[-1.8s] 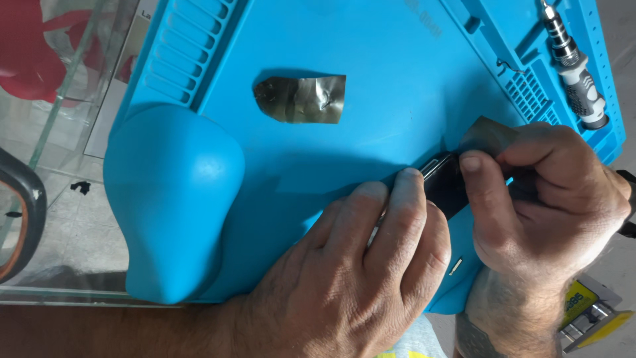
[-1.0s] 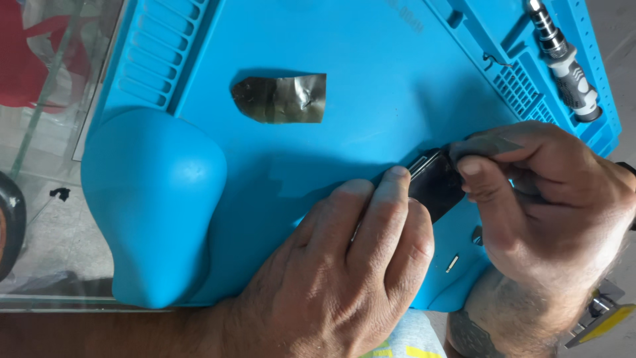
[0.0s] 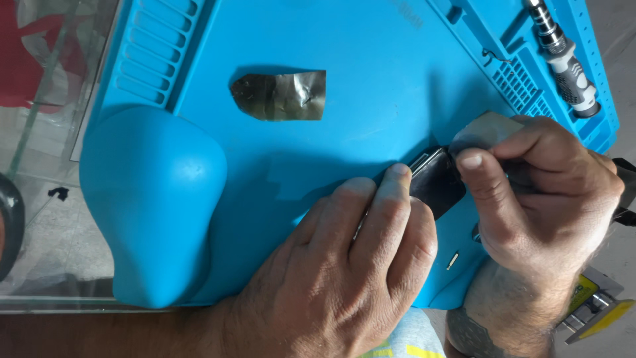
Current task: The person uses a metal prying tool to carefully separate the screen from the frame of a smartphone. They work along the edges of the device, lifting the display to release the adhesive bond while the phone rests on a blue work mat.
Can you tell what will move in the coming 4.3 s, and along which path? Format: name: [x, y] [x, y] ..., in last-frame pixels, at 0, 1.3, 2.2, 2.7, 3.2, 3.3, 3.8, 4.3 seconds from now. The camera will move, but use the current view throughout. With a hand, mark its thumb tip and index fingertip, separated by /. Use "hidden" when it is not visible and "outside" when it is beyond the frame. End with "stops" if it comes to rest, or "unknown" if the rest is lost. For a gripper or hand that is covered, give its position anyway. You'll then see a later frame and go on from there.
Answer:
black smartphone: [409, 199] [362, 249] [336, 214] [341, 239] [325, 234] [317, 231] stops
thin metal prying sheet: [485, 133] [489, 143] [463, 111] [466, 150] [427, 164] [421, 164] [418, 160] [410, 172]
left hand: [426, 225]/[417, 215] [320, 284]/[351, 238] [298, 264]/[306, 197] [303, 284]/[300, 210] [274, 305]/[258, 236] [264, 321]/[243, 257] [266, 326]/[243, 263] [284, 305]/[266, 233]
right hand: [464, 150]/[485, 156] [463, 170]/[471, 181] [450, 140]/[462, 140] [467, 142]/[447, 148] [423, 173]/[431, 170] [418, 174]/[427, 169] [418, 176]/[435, 167] [406, 179]/[415, 174]

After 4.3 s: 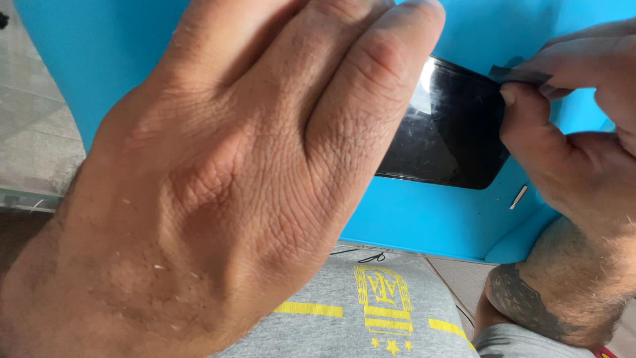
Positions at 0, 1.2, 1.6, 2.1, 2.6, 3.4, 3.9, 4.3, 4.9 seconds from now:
black smartphone: [417, 119] [522, 155] [456, 132] [455, 129] [464, 130] [470, 131] [497, 140] [535, 161] [535, 163]
thin metal prying sheet: [520, 76] [610, 63] [592, 59] [540, 71] [536, 69] [543, 74] [554, 81] [576, 89] [590, 100]
left hand: [342, 217]/[370, 101] [395, 204]/[482, 75] [359, 214]/[404, 97] [356, 218]/[401, 103] [358, 214]/[404, 98] [357, 205]/[402, 84] [363, 212]/[420, 94] [387, 203]/[483, 77] [386, 201]/[480, 72]
right hand: [510, 85]/[525, 79] [582, 81]/[603, 92] [589, 66]/[634, 41] [525, 82]/[555, 76] [524, 70]/[538, 80] [524, 72]/[546, 81] [537, 77]/[549, 90] [556, 82]/[569, 96] [562, 104]/[584, 106]

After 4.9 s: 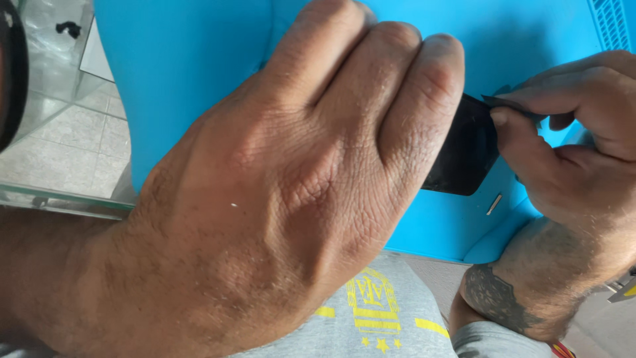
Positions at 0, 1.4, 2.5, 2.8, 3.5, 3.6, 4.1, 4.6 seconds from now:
black smartphone: [457, 147] [469, 147] hidden hidden hidden hidden hidden [393, 110]
thin metal prying sheet: [511, 104] [515, 93] [507, 94] [516, 85] [523, 77] [524, 76] [529, 70] [586, 139]
left hand: [348, 197]/[395, 72] [382, 196]/[481, 68] unknown
right hand: [490, 109]/[507, 110] [485, 97]/[504, 109] [488, 95]/[507, 106] [498, 87]/[516, 101] [517, 68]/[513, 93] [515, 71]/[516, 100] [511, 80]/[527, 77] [577, 171]/[564, 158]

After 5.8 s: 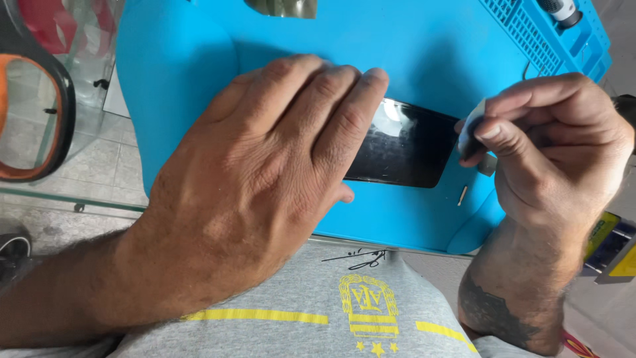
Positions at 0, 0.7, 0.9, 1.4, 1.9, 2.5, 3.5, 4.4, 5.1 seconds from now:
black smartphone: [383, 141] [383, 111] stops
thin metal prying sheet: [472, 129] [397, 221] [396, 232] [123, 176] hidden hidden hidden [357, 154] [463, 226]
left hand: [347, 205]/[377, 80] [402, 236]/[381, 229] [392, 238]/[380, 230] [139, 183]/[119, 198] unknown
right hand: [481, 121]/[499, 116] [399, 229]/[408, 213] [417, 226]/[418, 222] [441, 210]/[435, 230] [396, 155]/[404, 135] outside outside [361, 179]/[380, 135] [489, 233]/[478, 223]

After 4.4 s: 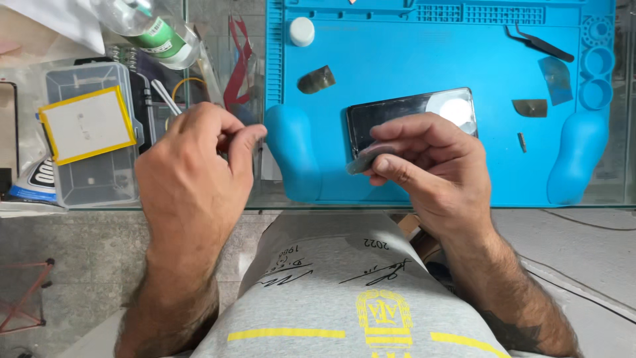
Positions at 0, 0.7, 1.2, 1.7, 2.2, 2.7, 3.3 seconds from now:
thin metal prying sheet: [372, 156] [479, 174] [465, 124] [406, 123] [423, 147] [383, 127] [369, 70]
left hand: [271, 137]/[242, 148] [452, 219]/[440, 222] [415, 169]/[396, 149] [391, 121]/[389, 130] [434, 169]/[407, 154] [375, 136]/[367, 132] [359, 77]/[358, 71]
right hand: [379, 169]/[382, 141] [500, 169]/[492, 167] [471, 119]/[475, 106] [412, 138]/[412, 139] [437, 150]/[437, 154] [463, 194]/[465, 190] [584, 192]/[579, 204]

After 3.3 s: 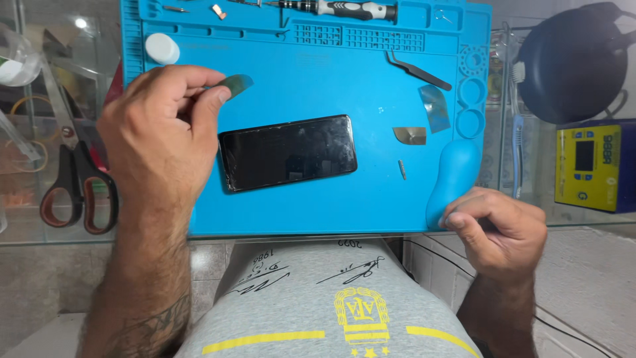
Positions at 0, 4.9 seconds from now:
left hand: [223, 93]/[218, 88] [221, 90]/[194, 71]

